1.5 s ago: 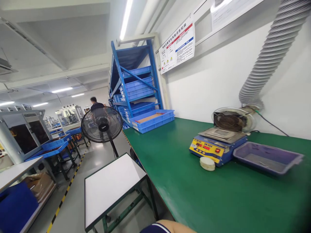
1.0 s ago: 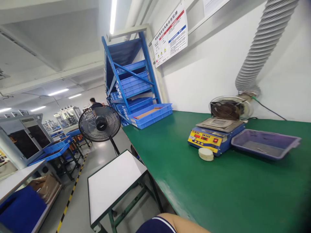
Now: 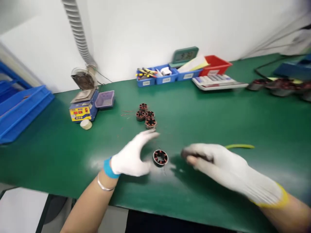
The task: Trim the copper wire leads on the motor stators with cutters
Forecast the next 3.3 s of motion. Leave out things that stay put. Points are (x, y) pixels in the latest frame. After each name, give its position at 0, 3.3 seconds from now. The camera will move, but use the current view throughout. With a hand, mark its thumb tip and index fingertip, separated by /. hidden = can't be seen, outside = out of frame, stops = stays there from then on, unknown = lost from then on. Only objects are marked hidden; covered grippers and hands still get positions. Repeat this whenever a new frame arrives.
left hand: (151, 161)/(158, 139) (147, 181)/(143, 161)
right hand: (185, 163)/(182, 164) (153, 168)/(152, 153)

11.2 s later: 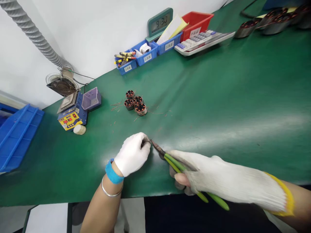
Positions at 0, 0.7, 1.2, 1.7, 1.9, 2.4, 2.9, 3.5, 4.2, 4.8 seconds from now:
copper-wound motor stator: (144, 142) (143, 142) (139, 147) (203, 94) (229, 72) (277, 34) stops
copper-wound motor stator: (141, 109) (141, 109) (141, 109) (141, 109) (141, 109) (140, 110) (138, 119) (150, 153) (149, 149) (154, 145)
green-handled wire cutters: (170, 161) (169, 158) (185, 139) (203, 118) stops
left hand: (146, 143)/(148, 146) (147, 143)/(147, 145) (131, 133)/(132, 126) (123, 121)/(121, 119) (133, 124)/(129, 119) (133, 127)/(128, 119) (138, 124)/(141, 118) (143, 134)/(145, 134) (153, 155)/(154, 144) (166, 154)/(156, 140)
right hand: (170, 174)/(173, 170) (168, 171)/(166, 165) unknown

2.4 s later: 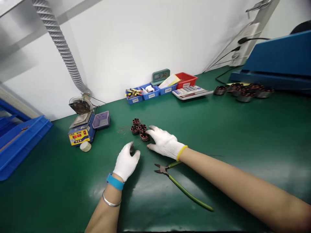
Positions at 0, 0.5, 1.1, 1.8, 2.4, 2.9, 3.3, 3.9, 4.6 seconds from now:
copper-wound motor stator: (145, 136) (142, 144) (152, 179) (151, 174) (156, 172) (154, 169) (154, 169) (154, 170) (156, 172)
left hand: (137, 151)/(133, 142) (142, 148)/(145, 144) (147, 158)/(148, 159) (155, 182)/(156, 170) (167, 183)/(158, 167) (164, 176)/(145, 141) (161, 181)/(143, 140) (162, 179)/(153, 149) (163, 179)/(160, 173)
right hand: (151, 145)/(148, 134) (173, 177)/(165, 161) (155, 188)/(146, 173) (162, 182)/(160, 183) (175, 167)/(175, 168) (162, 166)/(161, 168) (157, 169)/(153, 168) (166, 168)/(164, 170) (166, 170)/(167, 174)

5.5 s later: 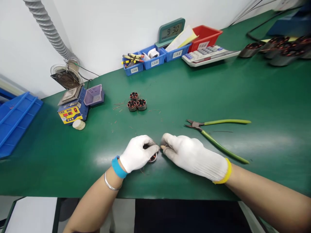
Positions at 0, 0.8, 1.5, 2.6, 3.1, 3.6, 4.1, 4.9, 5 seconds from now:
copper-wound motor stator: (152, 155) (152, 155) (155, 153) (160, 153) hidden hidden (160, 146) (155, 146) (156, 149)
left hand: (158, 147)/(154, 152) (158, 169)/(147, 153) (162, 164)/(150, 153) (160, 146)/(158, 137) (167, 151)/(158, 143) (140, 126)/(160, 136) (169, 156)/(159, 139) (162, 144)/(145, 126) (163, 154)/(150, 125)
right hand: (166, 147)/(166, 149) (162, 152)/(153, 148) (159, 148)/(153, 145) (163, 149)/(174, 153) unknown

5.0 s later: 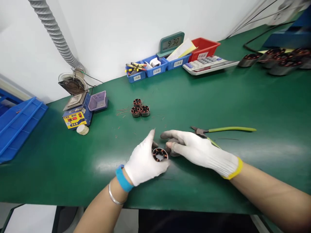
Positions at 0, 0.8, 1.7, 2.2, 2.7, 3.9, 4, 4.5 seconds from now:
copper-wound motor stator: (160, 155) (156, 158) (155, 156) (155, 155) (155, 154) (162, 154) (161, 151) (165, 164)
left hand: (167, 160)/(153, 131) (155, 151)/(155, 153) (166, 171)/(155, 152) (164, 166)/(156, 154) (164, 165)/(154, 154) (165, 153)/(165, 150) (167, 160)/(164, 144) (155, 152)/(152, 158)
right hand: (166, 142)/(160, 134) (168, 153)/(158, 140) (168, 146)/(164, 146) (179, 152)/(177, 155) (167, 130)/(164, 132) (174, 150)/(173, 154) (175, 153)/(173, 157) (177, 156)/(177, 161)

